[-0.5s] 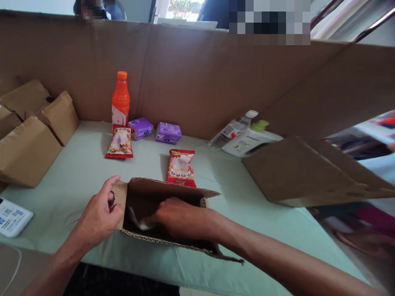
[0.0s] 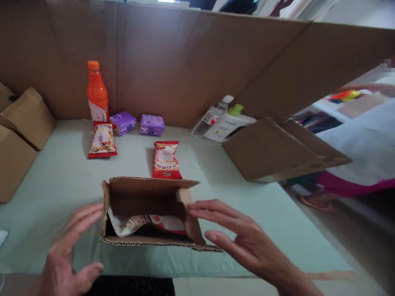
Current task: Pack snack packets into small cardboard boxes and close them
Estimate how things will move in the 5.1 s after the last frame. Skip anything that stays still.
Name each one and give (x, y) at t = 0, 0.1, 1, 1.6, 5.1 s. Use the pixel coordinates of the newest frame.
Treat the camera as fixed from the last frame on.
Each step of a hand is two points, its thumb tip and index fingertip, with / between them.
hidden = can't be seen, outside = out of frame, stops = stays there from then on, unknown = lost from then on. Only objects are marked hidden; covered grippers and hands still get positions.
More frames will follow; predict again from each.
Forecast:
small cardboard box: (150, 214) (151, 210) (154, 216) (131, 218) (41, 126)
small cardboard box: (278, 150) (278, 150) (278, 150) (278, 150) (125, 217)
left hand: (99, 252)/(98, 212) (114, 254)/(115, 218) (115, 212)/(126, 194) (91, 230)/(96, 215) (91, 243)/(77, 191)
right hand: (212, 228)/(192, 217) (216, 243)/(182, 220) (182, 215)/(189, 187) (166, 211)/(160, 190) (180, 156)/(184, 157)

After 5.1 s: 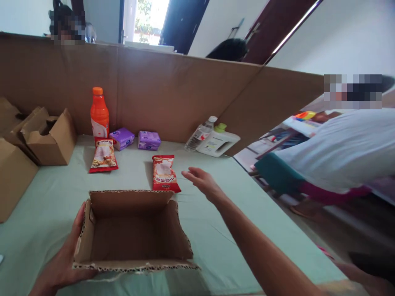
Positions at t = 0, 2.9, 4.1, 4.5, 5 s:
small cardboard box: (133, 232) hidden (139, 219) (147, 217) (146, 218)
red snack packet: (104, 155) (119, 231) (148, 228) stops
right hand: (181, 170)/(184, 171) (154, 229)/(155, 241) (179, 264)/(180, 229) (184, 235)/(179, 231) (178, 225)/(190, 197)

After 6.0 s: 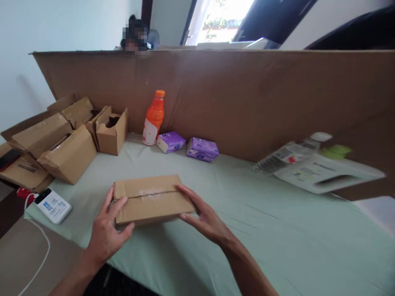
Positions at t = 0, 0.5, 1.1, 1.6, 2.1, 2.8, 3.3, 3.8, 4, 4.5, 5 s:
small cardboard box: (151, 201) (92, 159) (91, 158) (91, 158) (91, 158) (90, 163) (86, 161) (87, 154) stops
red snack packet: (218, 220) (218, 220) (218, 220) (218, 220) (218, 220) (218, 220) (93, 163) (91, 133) (164, 113) (185, 165) (185, 165)
left hand: (127, 219)/(126, 197) (93, 179)/(81, 167) (112, 214)/(105, 198) (117, 215)/(116, 205) (82, 182)/(82, 174) (89, 152)/(92, 160) (80, 181)/(87, 176) (77, 174)/(86, 172) (79, 179)/(82, 169) (130, 195)/(137, 193) (119, 185)/(121, 177)
right hand: (179, 212)/(175, 187) (111, 156)/(113, 147) (108, 220)/(105, 206) (114, 253)/(110, 230) unknown

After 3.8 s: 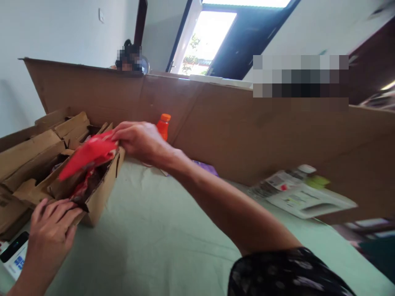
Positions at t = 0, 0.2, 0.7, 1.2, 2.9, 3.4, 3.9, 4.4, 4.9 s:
brown and white patterned snack pouch: hidden hidden hidden hidden hidden hidden hidden (110, 142) (114, 113)
small cardboard box: (118, 155) (118, 155) (118, 155) (118, 155) (118, 155) (118, 155) (118, 155) (112, 147) (114, 150)
red snack packet: (90, 155) (173, 137) (180, 185) stops
red snack packet: (85, 184) (85, 184) (85, 184) (82, 193) hidden (163, 185) stops
left hand: (72, 216)/(84, 211) (76, 228)/(82, 213) (140, 241)/(148, 237) (122, 222)/(123, 209) (123, 205)/(116, 187) (139, 189)/(134, 172) (135, 180)/(125, 165) (134, 179)/(124, 167) (133, 177)/(124, 167)
right hand: (122, 141)/(113, 147) (197, 143)/(194, 152) (204, 177)/(202, 181) (91, 177)/(85, 180) (105, 151)/(107, 148) (112, 154)/(113, 151) (113, 149)/(114, 148) (123, 136)/(117, 139) (130, 113)/(126, 117)

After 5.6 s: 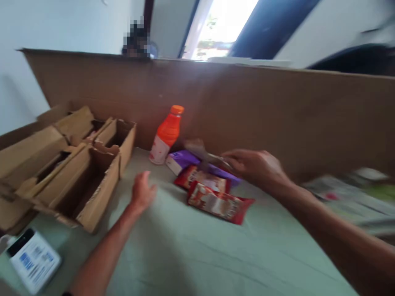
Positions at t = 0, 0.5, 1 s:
brown and white patterned snack pouch: (205, 155) (188, 163) (160, 176)
left hand: (156, 184)/(153, 174) (73, 277)/(80, 263) (37, 218)/(37, 196)
right hand: (224, 158)/(218, 160) (84, 154)/(81, 158) (62, 165)/(62, 164)

